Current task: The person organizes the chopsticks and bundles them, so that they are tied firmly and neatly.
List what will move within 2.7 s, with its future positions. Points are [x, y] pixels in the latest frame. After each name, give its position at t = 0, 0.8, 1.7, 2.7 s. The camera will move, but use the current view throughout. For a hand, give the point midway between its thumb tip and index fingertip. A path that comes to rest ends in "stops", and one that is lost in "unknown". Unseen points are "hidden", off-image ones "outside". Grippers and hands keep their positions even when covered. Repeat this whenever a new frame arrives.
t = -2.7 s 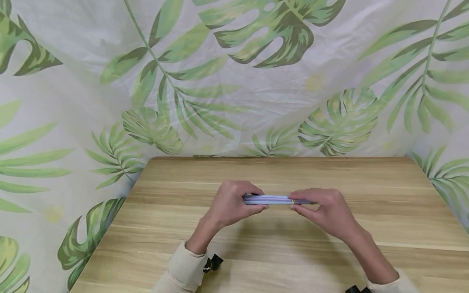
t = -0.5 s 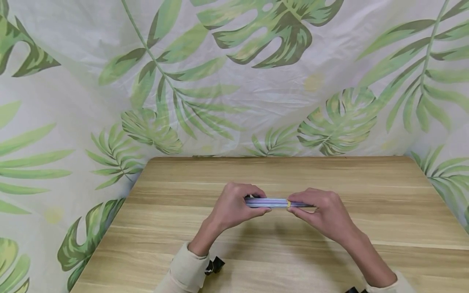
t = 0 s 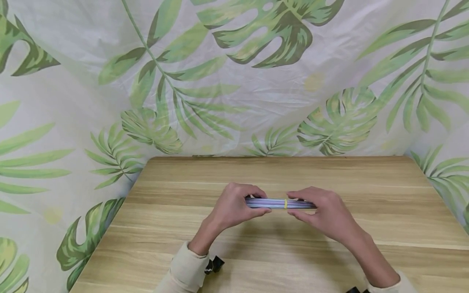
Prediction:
yellow rubber band: [286, 203] [280, 200] [280, 206] [278, 209]
left hand: [258, 205] [253, 202] [242, 205] [243, 209]
right hand: [279, 204] [299, 204] [300, 209] [294, 212]

